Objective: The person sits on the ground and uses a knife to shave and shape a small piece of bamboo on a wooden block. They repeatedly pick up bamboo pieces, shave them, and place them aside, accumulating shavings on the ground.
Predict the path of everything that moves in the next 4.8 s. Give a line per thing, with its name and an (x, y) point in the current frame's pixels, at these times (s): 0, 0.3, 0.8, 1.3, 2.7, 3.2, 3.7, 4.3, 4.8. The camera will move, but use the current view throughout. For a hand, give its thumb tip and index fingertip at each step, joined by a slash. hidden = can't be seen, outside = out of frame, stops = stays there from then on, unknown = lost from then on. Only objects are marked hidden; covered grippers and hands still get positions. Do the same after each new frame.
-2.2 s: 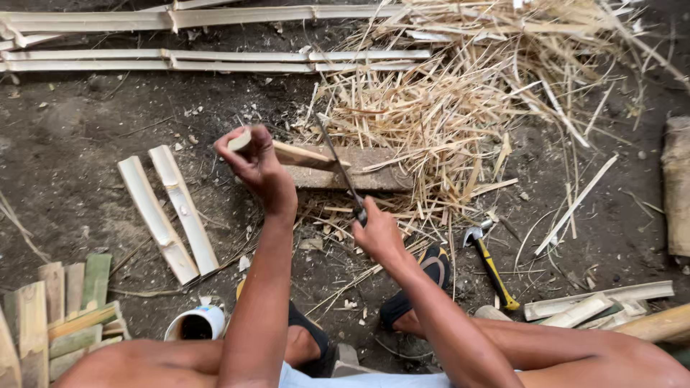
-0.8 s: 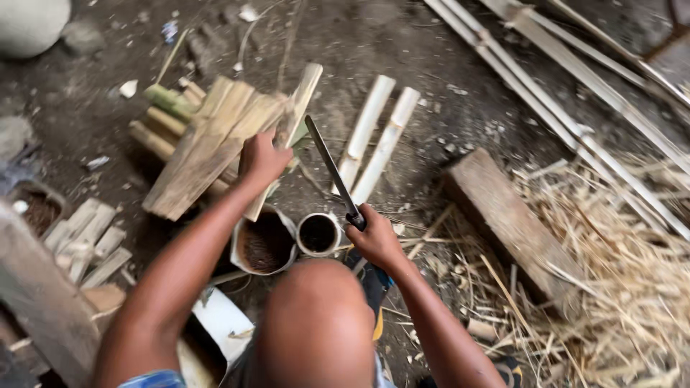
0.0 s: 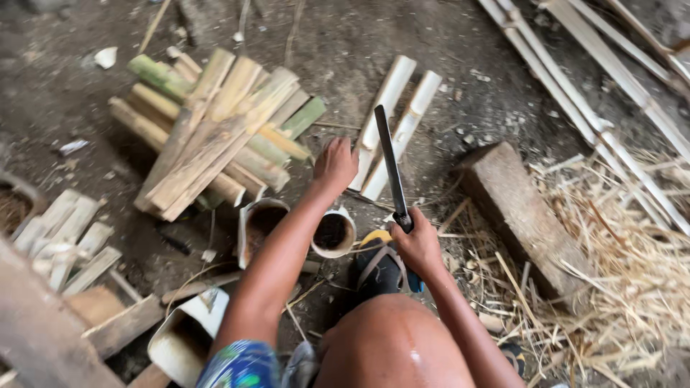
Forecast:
long dark knife: (394, 178) (422, 202) (500, 242) (497, 265) (498, 235) (560, 226) (561, 228) (535, 226) (495, 204)
pale split bamboo piece: (381, 119) (383, 117) (528, 55) (583, 195) (619, 249) (607, 260) (653, 297) (648, 290) (618, 273)
left hand: (355, 151)/(346, 145) (362, 153)/(356, 146) outside/(549, 1) (583, 184)/(571, 180) (581, 200)/(580, 197) (548, 214)/(531, 230) (561, 261)/(529, 277) (546, 245)/(532, 264) (527, 219)/(510, 242)
right hand: (392, 225)/(401, 222) (411, 244)/(419, 244) (469, 267)/(473, 270) (467, 283)/(470, 285) (473, 272)/(484, 272) (506, 296)/(520, 293) (508, 317)/(523, 315) (486, 298)/(504, 293) (470, 274)/(480, 271)

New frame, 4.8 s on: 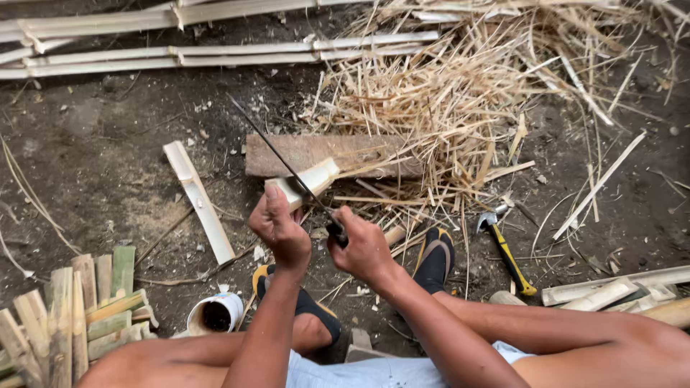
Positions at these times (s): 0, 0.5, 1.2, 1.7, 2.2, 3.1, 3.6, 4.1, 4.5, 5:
long dark knife: (292, 172) (329, 175) (299, 154) (318, 163) (302, 157) (282, 168) (350, 164) (379, 161) (329, 115) (323, 102)
pale split bamboo piece: (305, 183) (301, 178) (317, 179) (316, 184) (319, 176) (310, 180) (304, 178) (315, 157) (327, 166) (320, 167)
left hand: (267, 190)/(295, 204) (256, 180)/(285, 200) (293, 188)/(310, 200) (294, 195)/(305, 206) (295, 188)/(310, 200) (270, 197)/(276, 209) (271, 182)/(281, 197) (310, 159)/(298, 149) (313, 165)/(308, 175) (303, 165)/(300, 179)
right hand: (336, 230)/(339, 220) (343, 210)/(351, 199) (347, 238)/(355, 222) (349, 231)/(356, 212) (354, 240)/(360, 226) (341, 228)/(342, 218) (365, 209)/(372, 197) (385, 206)/(393, 190) (372, 211)/(378, 198) (367, 218)/(375, 210)

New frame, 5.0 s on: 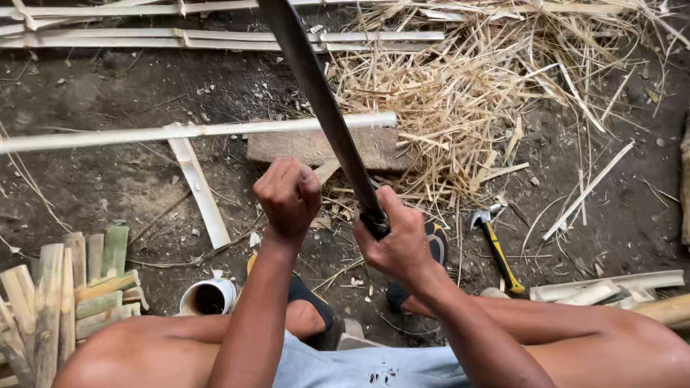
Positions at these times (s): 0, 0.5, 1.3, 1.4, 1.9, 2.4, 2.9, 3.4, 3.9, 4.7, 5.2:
long dark knife: (326, 113) (330, 126) (307, 165) (349, 196) (304, 170) (297, 169) (306, 175) (296, 155) (361, 172) (355, 195) (318, 151)
pale split bamboo piece: (321, 175) (323, 179) (320, 172) (318, 183) (320, 177) (319, 178) (312, 173) (317, 163) (306, 167) (325, 169) (316, 161)
left hand: (305, 172)/(302, 186) (312, 173)/(309, 187) (278, 172)/(287, 189) (278, 175)/(287, 193) (289, 181)/(293, 195) (278, 179)/(288, 194) (267, 172)/(279, 182) (269, 161)/(283, 177) (258, 161)/(277, 181) (324, 152)/(315, 145) (300, 155)/(293, 154)
right hand: (364, 225)/(372, 217) (355, 221)/(367, 215) (351, 229)/(355, 216) (367, 221)/(369, 210) (352, 239)/(357, 229) (349, 252)/(352, 236) (352, 232)/(355, 221) (340, 233)/(345, 216) (370, 219)/(376, 208) (365, 239)/(372, 226) (343, 226)/(350, 215)

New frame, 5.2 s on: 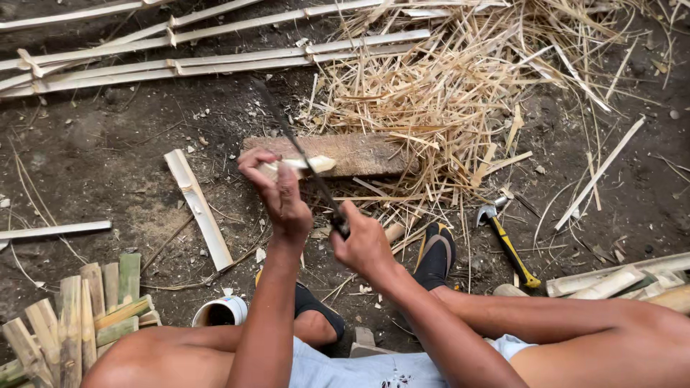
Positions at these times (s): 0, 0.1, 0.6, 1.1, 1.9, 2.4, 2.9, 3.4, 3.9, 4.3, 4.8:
long dark knife: (302, 154) (327, 166) (327, 166) (337, 175) (299, 158) (309, 153) (305, 160) (315, 163) (295, 162) (314, 166) (304, 162)
pale split bamboo piece: (296, 167) (295, 169) (287, 166) (286, 169) (284, 181) (277, 182) (265, 180) (270, 177) (269, 175) (259, 166) (272, 169)
left hand: (278, 164)/(272, 163) (276, 167)/(270, 164) (258, 164)/(253, 159) (273, 162)/(262, 159) (287, 187)/(273, 179) (285, 193)/(264, 184) (254, 185)/(241, 180) (267, 179)/(253, 172) (252, 178)/(250, 171) (224, 168)/(230, 166) (250, 173)/(247, 167)
right hand: (336, 228)/(342, 216) (347, 224)/(350, 213) (349, 219)/(356, 207) (358, 224)/(363, 217) (336, 239)/(338, 227) (322, 220)/(332, 206) (330, 217)/(338, 207) (340, 215)/(347, 202) (338, 233)/(340, 217) (341, 222)/(347, 207) (336, 226)/(342, 210)

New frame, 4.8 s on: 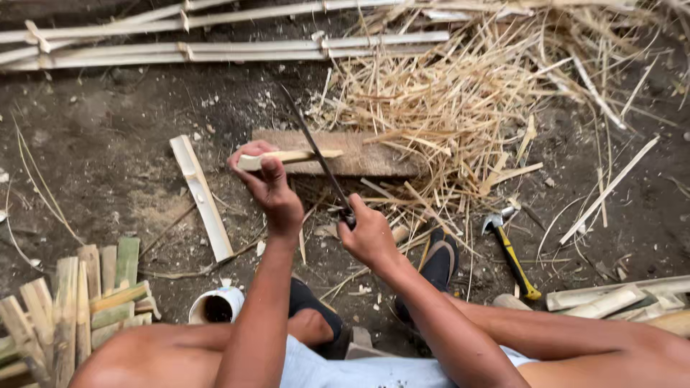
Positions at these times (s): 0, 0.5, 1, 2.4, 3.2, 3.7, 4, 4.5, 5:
long dark knife: (317, 154) (366, 182) (400, 166) (346, 159) (380, 174) (325, 170) (333, 168) (294, 167) (305, 185)
pale split bamboo piece: (288, 158) (332, 198) (299, 142) (308, 156) (316, 150) (328, 175) stops
left hand: (266, 160)/(263, 154) (288, 155)/(313, 158) (323, 137)/(322, 126) (257, 152)/(271, 169) (289, 140)/(285, 141) (294, 179)/(296, 191) (299, 186)/(299, 195) (295, 177)/(296, 182) (287, 182)/(287, 193)
right hand: (344, 220)/(351, 205) (382, 227)/(388, 218) (396, 214)/(404, 205) (361, 213)/(370, 196) (391, 216)/(395, 202) (360, 233)/(365, 219) (358, 224)/(365, 206) (351, 240)/(354, 219) (354, 243)/(358, 223)

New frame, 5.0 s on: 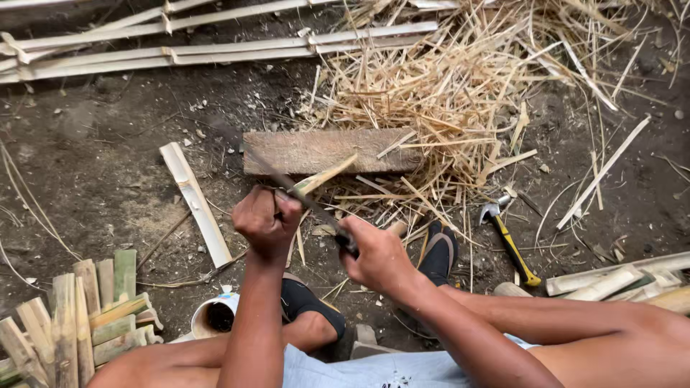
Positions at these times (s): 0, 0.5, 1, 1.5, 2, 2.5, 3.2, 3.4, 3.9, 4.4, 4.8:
long dark knife: (295, 192) (277, 181) (366, 171) (358, 169) (355, 162) (353, 163) (306, 141) (317, 150) (338, 155) (313, 144) (293, 139)
pale split bamboo piece: (315, 179) (318, 183) (307, 184) (298, 173) (296, 162) (303, 160) (315, 152) (308, 154) (302, 151) (296, 150) (290, 149)
left hand: (277, 190)/(278, 201) (272, 196)/(273, 207) (258, 194)/(262, 203) (251, 176)/(264, 196) (246, 162)/(259, 178) (266, 148)/(273, 167) (301, 145)/(290, 150) (281, 146)/(274, 150) (296, 146)/(283, 144) (299, 146)/(280, 141) (281, 144)/(268, 143)
right hand: (348, 246)/(351, 227) (348, 245)/(350, 225) (377, 211)/(383, 190) (369, 209)/(371, 191) (363, 202)/(372, 183) (352, 210)/(362, 197) (343, 220)/(347, 212) (343, 218)/(347, 212) (360, 208)/(364, 198) (340, 226)/(345, 216) (330, 221)/(335, 211)

